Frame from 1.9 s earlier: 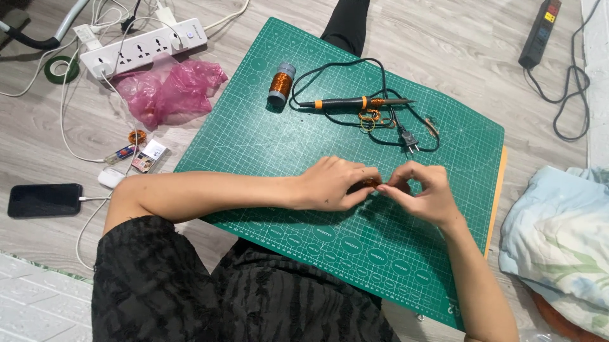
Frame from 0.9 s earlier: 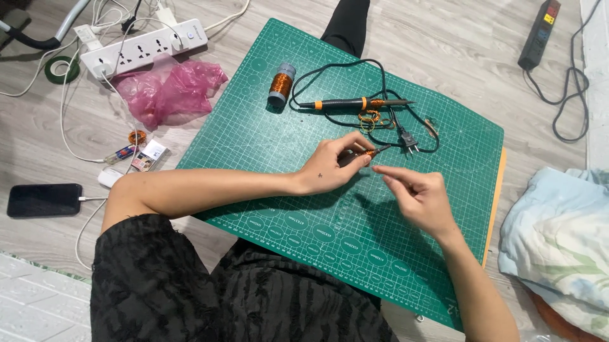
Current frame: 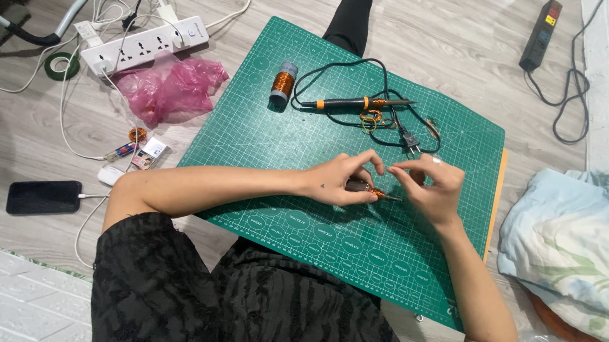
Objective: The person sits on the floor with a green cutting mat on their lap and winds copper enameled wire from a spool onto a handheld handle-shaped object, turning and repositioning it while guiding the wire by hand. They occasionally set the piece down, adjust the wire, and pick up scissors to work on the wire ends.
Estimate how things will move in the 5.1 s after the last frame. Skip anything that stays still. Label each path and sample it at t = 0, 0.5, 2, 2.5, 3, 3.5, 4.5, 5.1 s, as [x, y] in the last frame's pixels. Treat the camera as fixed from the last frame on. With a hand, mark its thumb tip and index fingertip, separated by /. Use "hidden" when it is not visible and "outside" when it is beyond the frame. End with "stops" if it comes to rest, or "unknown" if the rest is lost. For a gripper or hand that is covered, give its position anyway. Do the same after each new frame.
motor rotor wound with copper wire: [360, 187] [357, 186] [357, 186] [356, 177] [352, 157] [356, 184] [357, 189] [355, 160]
left hand: [373, 197]/[379, 176] [373, 197]/[382, 190] [373, 196]/[382, 180] [375, 186]/[379, 183] [369, 154]/[372, 150] [374, 192]/[377, 188] [372, 200]/[381, 190] [372, 163]/[373, 160]
right hand: [390, 167]/[394, 166] [388, 174]/[392, 176] [385, 173]/[390, 176] [385, 177]/[390, 180] [390, 169]/[379, 166] [381, 178]/[382, 176] [385, 182]/[388, 185] [380, 174]/[377, 173]

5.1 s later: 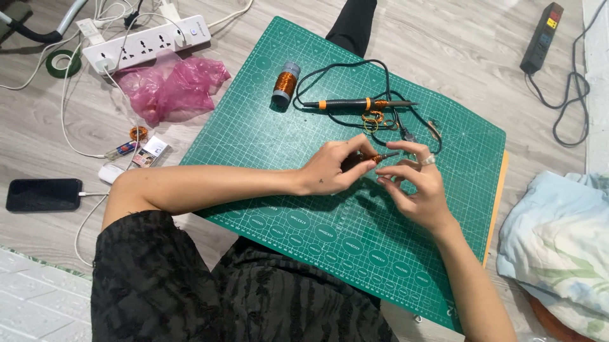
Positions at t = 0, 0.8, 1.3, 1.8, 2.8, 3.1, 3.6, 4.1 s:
motor rotor wound with copper wire: [356, 160] [360, 173] [356, 180] [359, 182] [354, 181] [356, 175] [360, 175] [361, 172]
left hand: [373, 162]/[374, 159] [374, 177]/[377, 174] [379, 196]/[382, 184] [375, 169]/[377, 172] [371, 202]/[370, 180] [373, 196]/[374, 175] [378, 184]/[386, 176] [381, 180]/[389, 176]

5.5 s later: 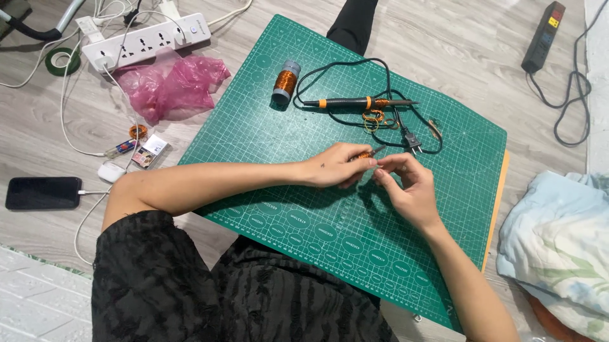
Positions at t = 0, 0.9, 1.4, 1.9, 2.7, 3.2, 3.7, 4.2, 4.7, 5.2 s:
motor rotor wound with copper wire: [354, 160] [342, 161] [345, 162] [342, 167] [340, 157] [343, 168] [341, 166] [342, 157] [342, 165] [344, 165]
left hand: [372, 160]/[363, 172] [363, 129]/[360, 143] [359, 127]/[360, 140] [366, 135]/[363, 153] [357, 120]/[356, 136] [368, 149]/[365, 162] [364, 136]/[360, 154] [356, 121]/[357, 135] [366, 133]/[363, 148] [365, 133]/[364, 147]
right hand: [377, 171]/[378, 161] [350, 188]/[349, 186] [334, 196]/[333, 198] [374, 172]/[371, 173] [377, 183]/[397, 195] [386, 161]/[394, 168] [354, 181]/[353, 180] [346, 200]/[337, 201] [386, 175]/[381, 167] [360, 176]/[362, 178]

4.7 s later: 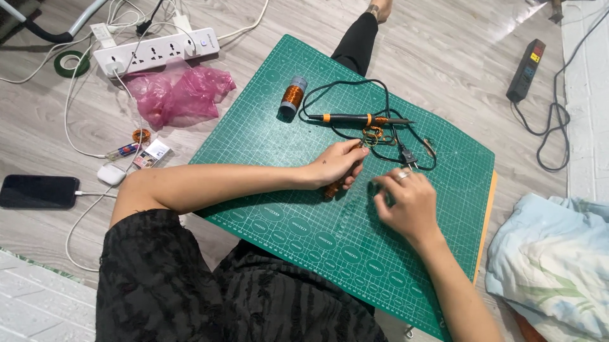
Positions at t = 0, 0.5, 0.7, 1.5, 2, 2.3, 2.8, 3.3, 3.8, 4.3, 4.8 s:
motor rotor wound with copper wire: [341, 177] [342, 177] [343, 176] [342, 174] [342, 173] [342, 172] [339, 164] [342, 172] [342, 171] [340, 165] [340, 161]
left hand: [364, 148]/[361, 162] [363, 148]/[362, 161] [363, 146]/[360, 160] [357, 139]/[357, 152] [357, 138]/[358, 151] [356, 137]/[357, 150] [348, 129]/[351, 141] [357, 140]/[358, 152] [358, 139]/[358, 152] [348, 128]/[351, 142] [344, 125]/[347, 138]
right hand: [381, 188]/[376, 181] [357, 188]/[359, 190] [366, 186]/[365, 187] [395, 184]/[398, 183] [356, 189]/[358, 185] [361, 184]/[365, 185] [370, 194]/[367, 195] [354, 192]/[356, 177] [359, 187]/[362, 188] [357, 207]/[359, 211] [360, 216]/[366, 219]

